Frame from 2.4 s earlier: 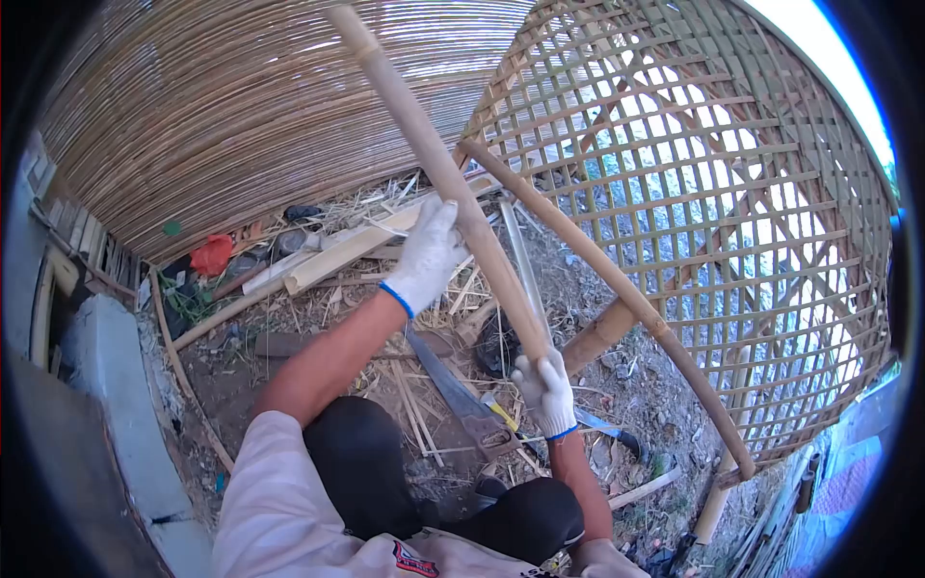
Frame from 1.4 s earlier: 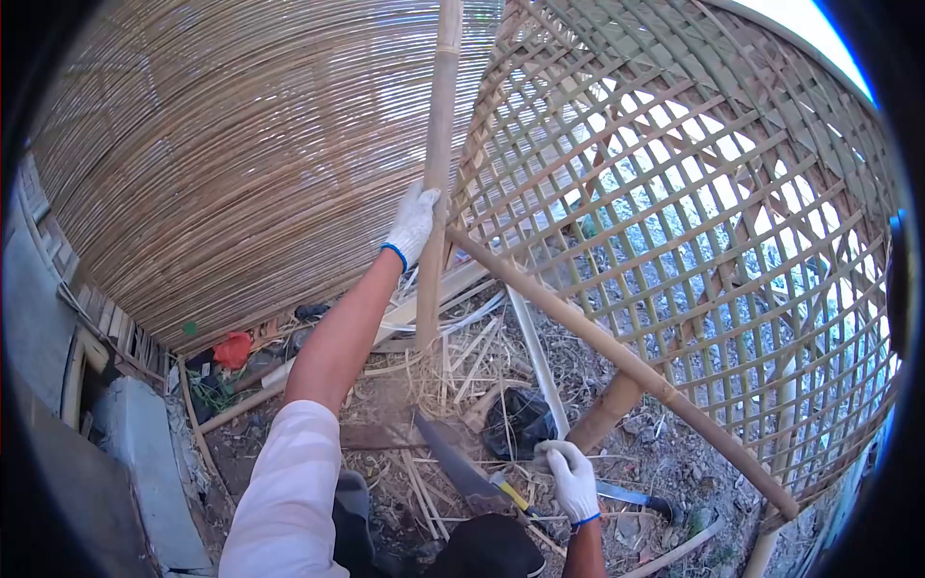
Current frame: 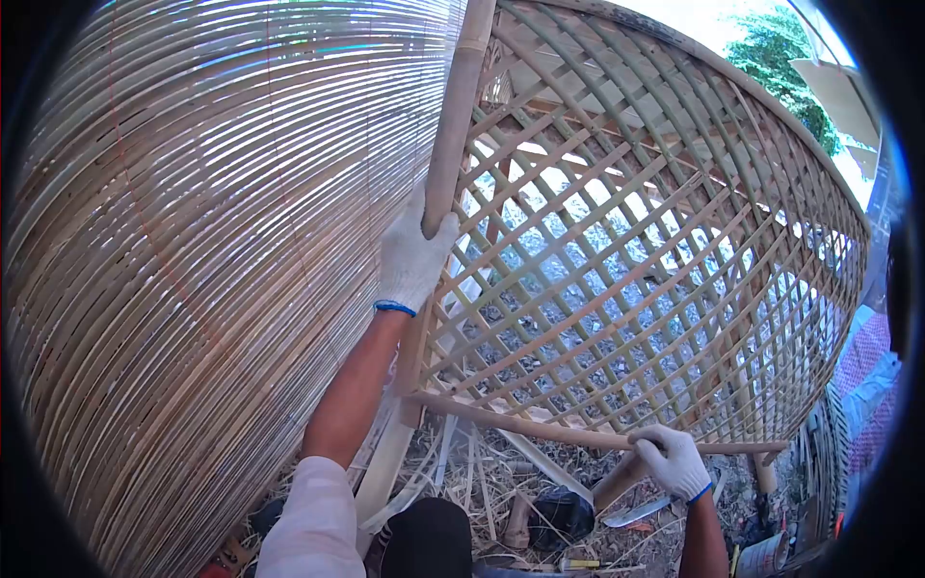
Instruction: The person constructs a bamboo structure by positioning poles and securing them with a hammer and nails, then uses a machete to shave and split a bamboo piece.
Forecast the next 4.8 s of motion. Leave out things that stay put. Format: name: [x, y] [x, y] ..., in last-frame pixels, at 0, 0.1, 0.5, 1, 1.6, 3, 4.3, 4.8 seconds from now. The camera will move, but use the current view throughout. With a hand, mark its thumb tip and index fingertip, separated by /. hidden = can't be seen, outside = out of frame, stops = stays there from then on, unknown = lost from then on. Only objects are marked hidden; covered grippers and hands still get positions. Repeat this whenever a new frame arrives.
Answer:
long split bamboo strip: [442, 188] [442, 196] [436, 222] [440, 207] [445, 202] [441, 221] stops
left hand: [453, 218]/[427, 183] [455, 217]/[428, 184] [458, 218]/[426, 198] [458, 220]/[427, 196] [460, 231]/[423, 189] [457, 229]/[419, 188] [458, 241]/[422, 200] [461, 238]/[424, 199]
right hand: [644, 445]/[637, 439] [642, 432]/[637, 424] [607, 382]/[606, 369] [609, 388]/[607, 377] [610, 388]/[609, 378] [603, 393]/[601, 384] stops

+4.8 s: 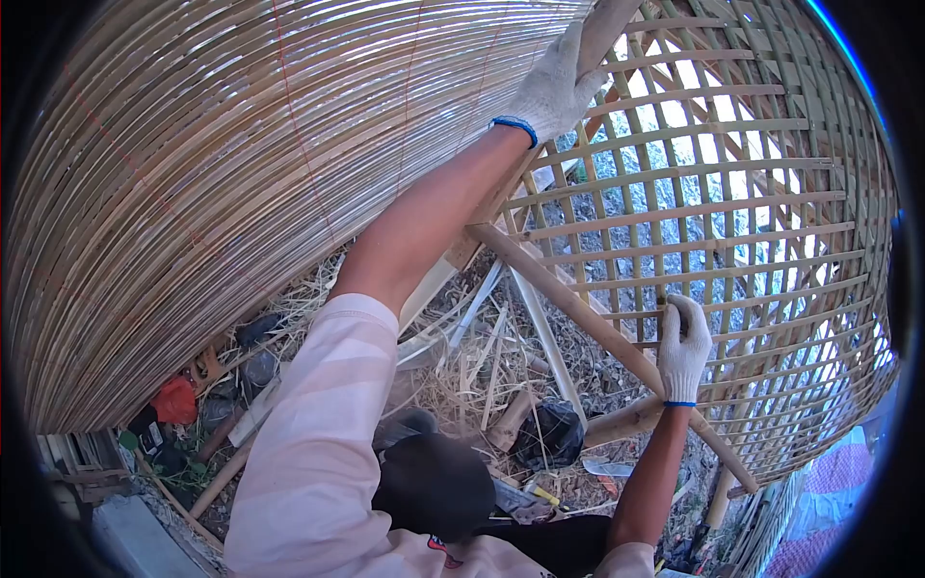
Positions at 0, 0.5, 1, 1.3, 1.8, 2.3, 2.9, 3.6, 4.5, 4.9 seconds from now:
long split bamboo strip: [590, 55] [589, 54] [603, 40] [604, 38] [603, 33] [605, 34] [593, 50] [594, 35] [766, 16] [852, 383]
left hand: [604, 76]/[578, 26] [606, 72]/[572, 5] [609, 71]/[581, 19] [604, 67]/[582, 16] [603, 63]/[581, 19] [605, 60]/[580, 16] [602, 60]/[579, 16] [602, 61]/[580, 24] [721, 34]/outside unknown
right hand: [676, 308]/[673, 300] [673, 305]/[672, 297] [676, 301]/[677, 296] [676, 302]/[676, 297] [676, 302]/[676, 297] [676, 302]/[677, 297] [674, 299]/[676, 296] [678, 304]/[679, 304] [848, 395]/[871, 404] [814, 444]/[842, 425]

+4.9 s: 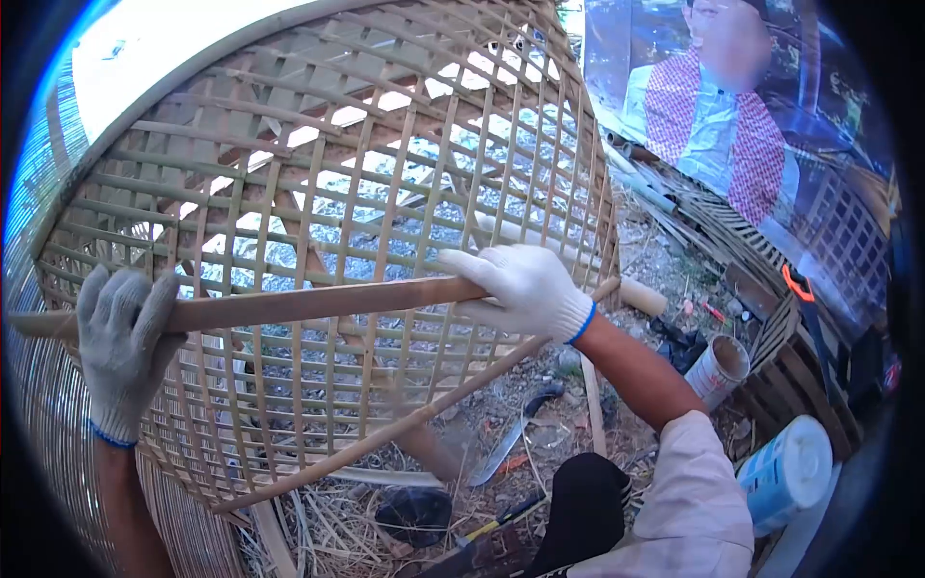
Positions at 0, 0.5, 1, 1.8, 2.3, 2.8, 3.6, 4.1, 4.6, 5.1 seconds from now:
long split bamboo strip: [296, 306] [607, 146] [614, 165] [602, 185] [594, 162] [599, 178] [601, 187] [596, 161] [602, 181] [609, 195]
left hand: [161, 327]/[164, 265] [457, 312]/[484, 264] [612, 201]/[630, 178] [611, 210]/[622, 198] [612, 219]/[622, 195] [613, 221]/[619, 195] [608, 219]/[621, 195] [611, 217]/[621, 195] [611, 215]/[625, 193] [624, 249]/[625, 221]
right hand: [465, 305]/[445, 247] [622, 249]/[631, 235] [618, 249]/[622, 231] [624, 282]/[626, 268] [621, 281]/[619, 272] [620, 282]/[617, 274] [622, 285]/[620, 278] [622, 278]/[625, 271] [626, 275]/[622, 267] [612, 258]/[619, 238]

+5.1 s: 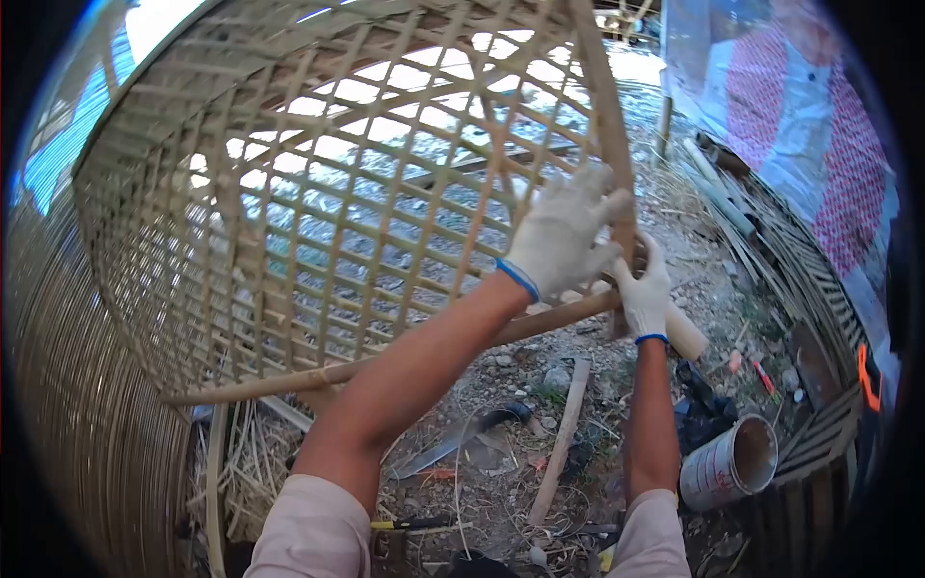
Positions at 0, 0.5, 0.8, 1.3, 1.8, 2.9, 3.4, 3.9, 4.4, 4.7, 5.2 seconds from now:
long split bamboo strip: [614, 159] [670, 78] outside [152, 399] [202, 441] [112, 455] [175, 437] [218, 417] [215, 436] [201, 435] [199, 441]
left hand: [615, 241]/[621, 196] [321, 446]/[318, 413] [254, 445]/[226, 409] [159, 452]/[121, 435] [185, 462]/[178, 453] [125, 460]/[135, 463] [160, 414]/[170, 409] [200, 398]/[203, 400] [197, 419]/[204, 419] [190, 420]/[200, 422] [198, 430]/[205, 429]
right hand: [618, 258]/[637, 234] [676, 267]/[680, 264] [588, 314]/[617, 291] [225, 233]/[172, 215] [193, 245]/[140, 239] [219, 523]/[228, 513] [457, 503]/[463, 492] [650, 543]/[668, 534] [672, 511]/[692, 503] [565, 507]/[576, 490] [400, 530]/[402, 520]

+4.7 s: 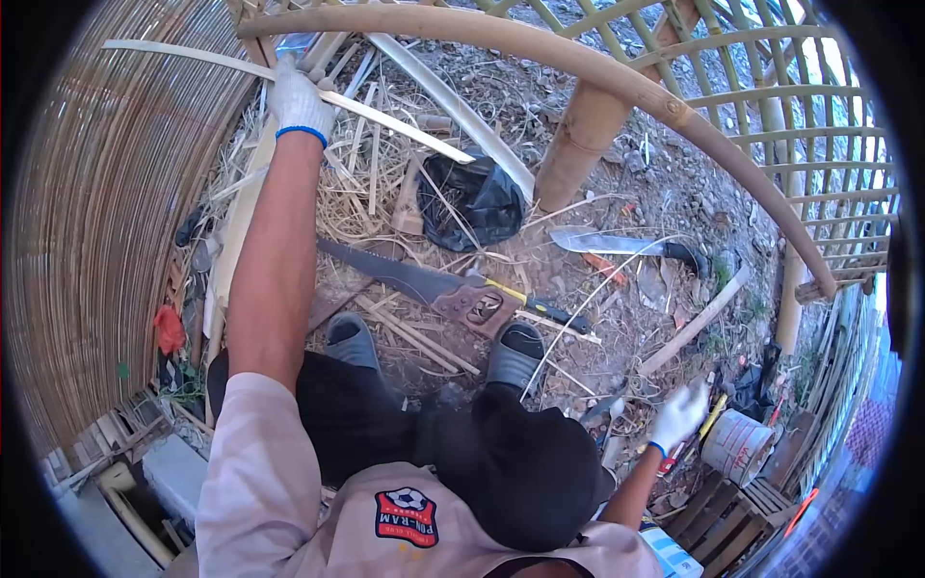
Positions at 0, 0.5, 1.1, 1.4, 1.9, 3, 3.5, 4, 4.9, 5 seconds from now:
long split bamboo strip: [296, 84] [286, 95] [284, 58] [292, 46] [291, 46] [300, 75] [323, 119] [238, 98] hidden hidden
claw hammer with yellow and black handle: [520, 299] [514, 298] [599, 308] [600, 244] [232, 50] [230, 100] [261, 72] [419, 158] [620, 339] [648, 323]
left hand: [287, 57]/[303, 62] [297, 74]/[312, 75] [311, 37]/[330, 29] [321, 25]/[343, 16] [316, 24]/[342, 14] [347, 47]/[361, 31] [345, 85]/[357, 83] [266, 90]/[294, 87] outside unknown
right hand: [686, 388]/[700, 380] [544, 320]/[552, 308] [594, 346]/[608, 339] [586, 248]/[601, 206] [241, 46]/[256, 21] [235, 95]/[255, 74] [276, 75]/[294, 58] [440, 195]/[470, 148] [625, 362]/[630, 337] [651, 342]/[654, 314]

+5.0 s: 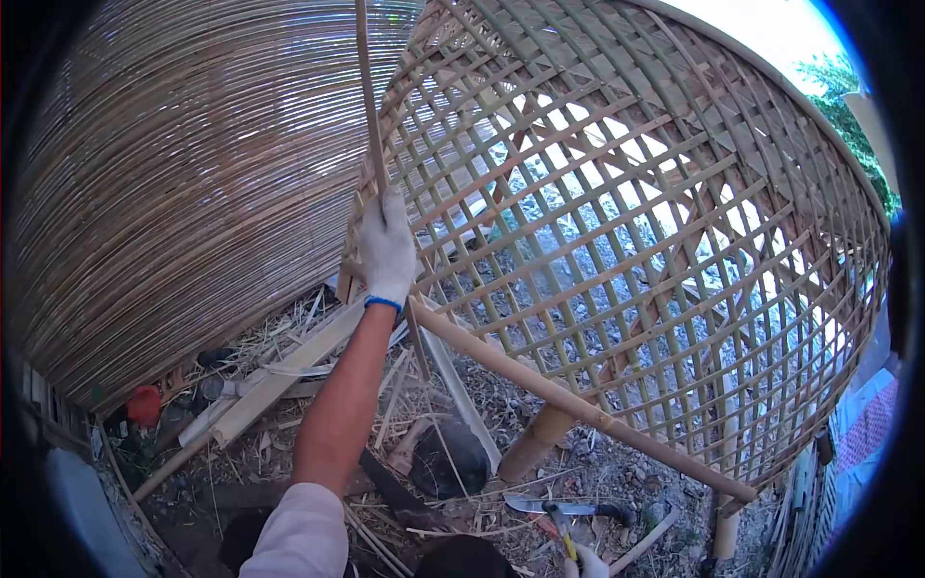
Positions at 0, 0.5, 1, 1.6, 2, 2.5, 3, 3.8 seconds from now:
long split bamboo strip: [379, 166] [426, 140] [394, 118] [370, 174] [370, 176] [375, 185] [373, 173] [377, 92]
claw hammer with yellow and black handle: [568, 545] [666, 179] outside outside outside outside hidden hidden
left hand: [392, 194]/[396, 201] [436, 148]/[442, 169] [378, 167]/[387, 175] [351, 222]/[363, 225] [352, 220]/[365, 227] [357, 227]/[374, 229] [363, 218]/[368, 218] [380, 118]/[364, 92]
right hand: [570, 557]/[574, 541] [685, 214]/[689, 169] outside outside outside outside outside [416, 412]/[437, 399]

